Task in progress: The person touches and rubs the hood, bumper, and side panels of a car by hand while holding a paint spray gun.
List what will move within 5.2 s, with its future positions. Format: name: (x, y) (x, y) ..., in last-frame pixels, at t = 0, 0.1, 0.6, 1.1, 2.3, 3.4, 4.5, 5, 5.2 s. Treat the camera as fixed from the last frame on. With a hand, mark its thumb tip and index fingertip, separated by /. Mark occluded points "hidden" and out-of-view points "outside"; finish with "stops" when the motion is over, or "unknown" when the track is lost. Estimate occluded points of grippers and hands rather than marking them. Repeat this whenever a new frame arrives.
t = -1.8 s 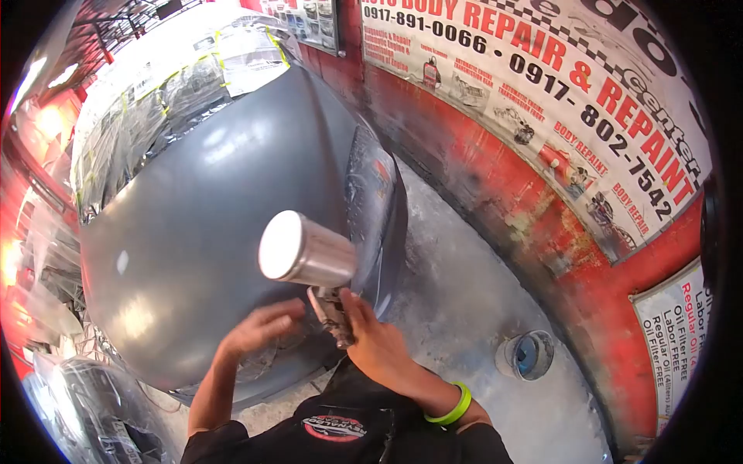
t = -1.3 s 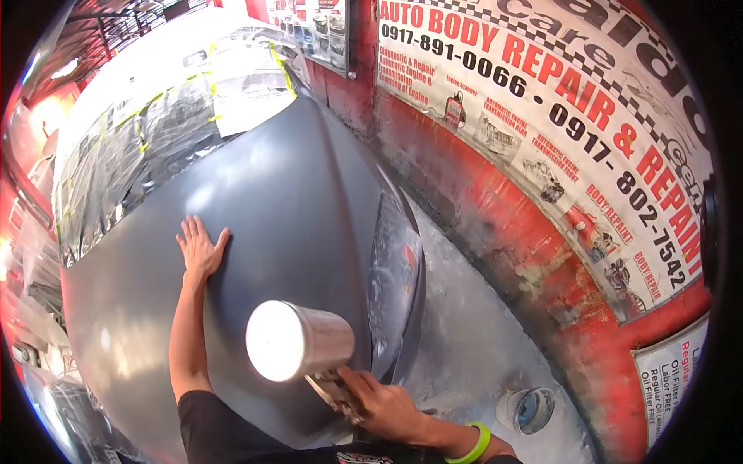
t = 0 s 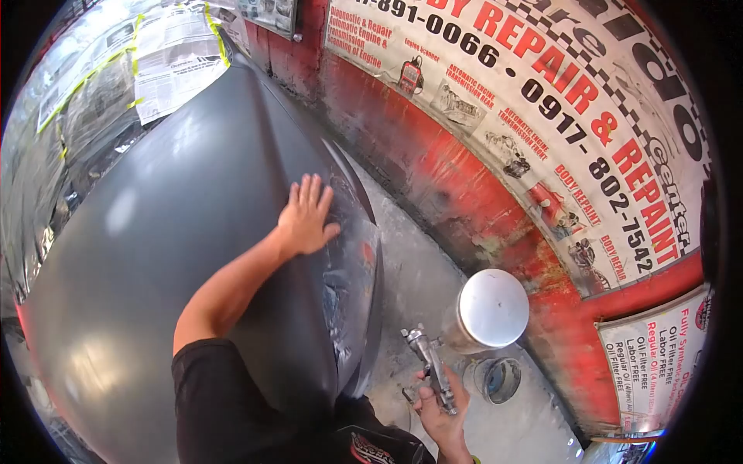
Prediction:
silver paint spray gun with cup: (467, 332) (477, 350) (421, 459) outside outside outside outside outside outside
left hand: (337, 226)/(325, 187) (353, 289)/(344, 246) outside (120, 368)/(85, 346) outside outside (114, 453)/(98, 450) (80, 404)/(63, 399) (78, 315)/(55, 299)
right hand: (416, 390)/(433, 364) (429, 406)/(447, 381) outside outside outside outside outside outside outside

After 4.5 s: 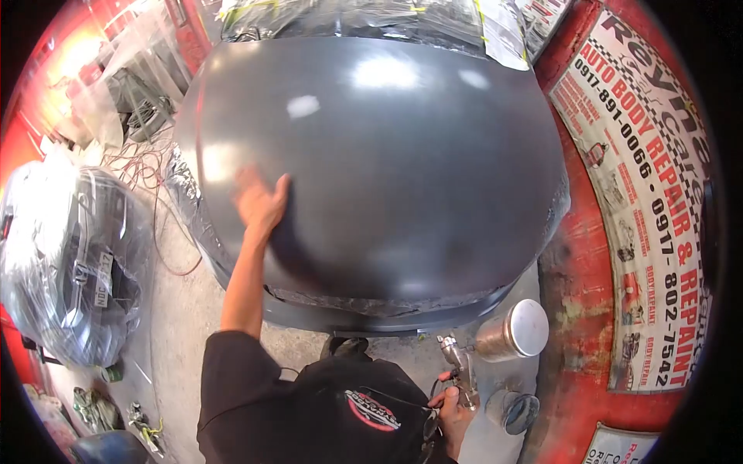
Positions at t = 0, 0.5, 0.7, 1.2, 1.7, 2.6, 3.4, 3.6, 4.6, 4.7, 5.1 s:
silver paint spray gun with cup: (490, 342) (499, 329) (510, 349) (506, 382) (470, 440) (480, 377) (438, 394) (445, 402) (509, 369) (514, 368) (517, 375)
left hand: (285, 179)/(249, 166) (293, 123)/(262, 106) (401, 82)/(375, 57) (518, 273)/(541, 249) (431, 362)/(456, 344) (461, 325)/(472, 306) (278, 326)/(259, 309) (319, 394)/(319, 390) (509, 317)/(516, 295) (515, 311)/(525, 290) (499, 317)/(514, 305)
right hand: (451, 385)/(448, 378) (460, 366)/(461, 357) (464, 375)/(467, 366) (461, 393)/(471, 388) (439, 454)/(456, 448) (459, 392)/(449, 391) (419, 417)/(417, 412) (426, 421)/(420, 419) (496, 377)/(490, 378) (501, 375)/(495, 375) (503, 383)/(496, 383)

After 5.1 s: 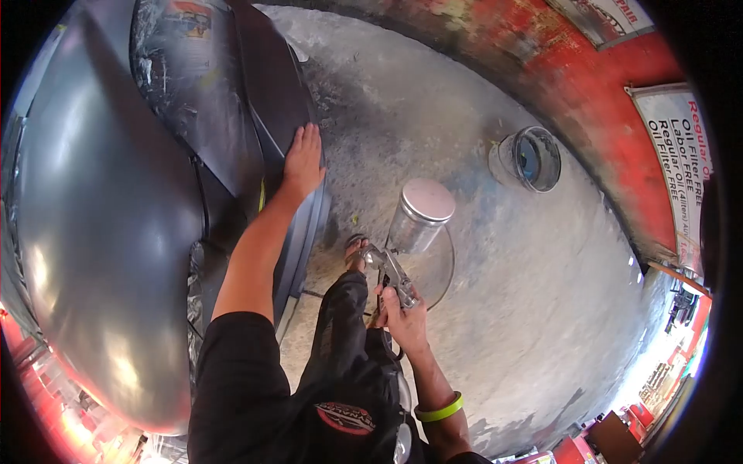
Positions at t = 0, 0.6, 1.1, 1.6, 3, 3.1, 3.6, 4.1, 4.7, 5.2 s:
silver paint spray gun with cup: (406, 237) (355, 359) (295, 388) (316, 421) outside outside (248, 460) (240, 433) (231, 421) (246, 423)
left hand: (321, 168)/(316, 133) (270, 326)/(243, 317) (242, 375)/(220, 376) (219, 404)/(201, 408) (208, 421)/(194, 414) (220, 425)/(216, 416) (201, 429)/(195, 420) (223, 414)/(220, 406) (220, 411)/(215, 401) (232, 400)/(220, 391)
right hand: (384, 290)/(381, 289) (351, 385)/(355, 379) (309, 415)/(316, 406) (319, 441)/(323, 437) outside outside (243, 462)/(242, 456) (234, 439)/(230, 434) (227, 430)/(225, 427) (241, 433)/(238, 431)

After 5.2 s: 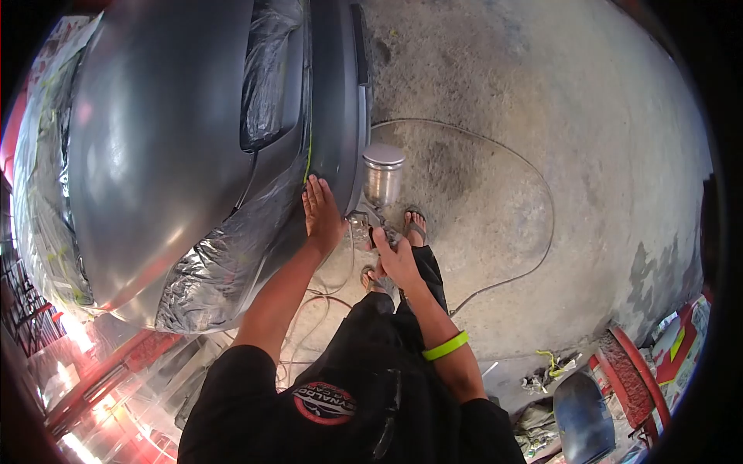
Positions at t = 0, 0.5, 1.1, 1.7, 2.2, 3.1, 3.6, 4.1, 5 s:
silver paint spray gun with cup: (378, 195) (389, 193) (344, 199) (275, 304) (226, 327) (222, 349) (208, 342) (218, 338) (177, 345)
left hand: (348, 214)/(321, 181) (332, 259)/(306, 218) (332, 249)/(312, 213) (296, 306)/(307, 304) (240, 324)/(251, 300) (199, 329)/(200, 337) (266, 332)/(276, 329) (226, 327)/(245, 322) (148, 325)/(148, 325)
right hand: (376, 228)/(370, 248) (385, 231)/(382, 240) (341, 241)/(347, 250) (291, 342)/(301, 340) (250, 362)/(264, 358) (248, 381)/(260, 378) (239, 375)/(248, 367) (243, 371)/(243, 358) (202, 377)/(198, 366)

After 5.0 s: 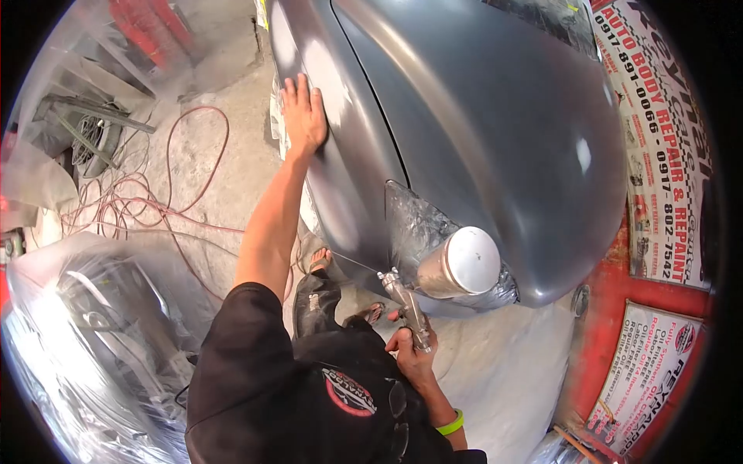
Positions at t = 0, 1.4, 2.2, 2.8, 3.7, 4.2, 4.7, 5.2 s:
silver paint spray gun with cup: (434, 278) (418, 285) (423, 305) (405, 313) (423, 304) (406, 266) (364, 181) (355, 154)
left hand: (319, 94)/(296, 80) (317, 90)/(285, 88) (354, 183)/(330, 155) (350, 226)/(312, 208) (390, 207)/(376, 168) (377, 136)/(383, 98) (330, 10)/outside (340, 75)/(328, 30)
right hand: (398, 329)/(399, 310) (372, 329)/(370, 319) (381, 332)/(381, 323) (370, 340)/(371, 331) (376, 338)/(376, 328) (353, 306)/(354, 296) (292, 209)/(303, 208) (285, 187)/(292, 183)

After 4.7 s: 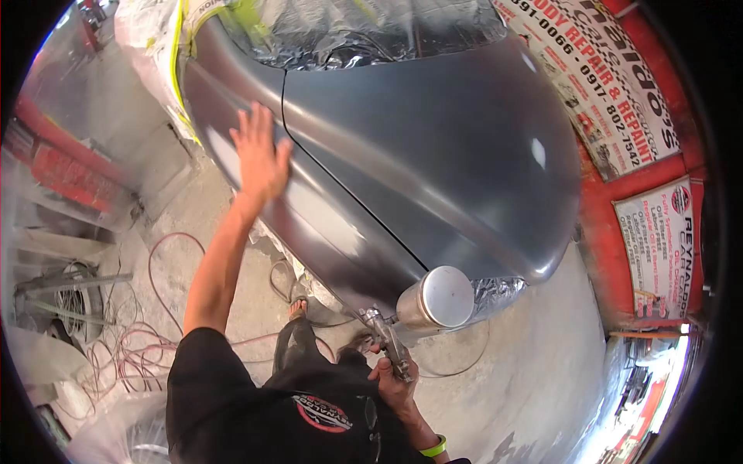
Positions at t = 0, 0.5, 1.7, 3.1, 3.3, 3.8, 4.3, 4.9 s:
silver paint spray gun with cup: (414, 309) (405, 299) (395, 311) (278, 229) (265, 221) (273, 216) (284, 226) (294, 217)
left hand: (295, 147)/(275, 112) (338, 215)/(303, 171) (307, 242)/(274, 238) (207, 94)/(184, 80) (216, 139)/(200, 137) (233, 62)/(199, 54) (258, 86)/(240, 50) (279, 120)/(280, 74)
right hand: (382, 357)/(379, 346) (368, 346)/(366, 337) (361, 359)/(358, 348) (234, 275)/(246, 271) (225, 268)/(236, 261) (230, 265)/(238, 255) (234, 269)/(248, 262) (241, 260)/(253, 254)

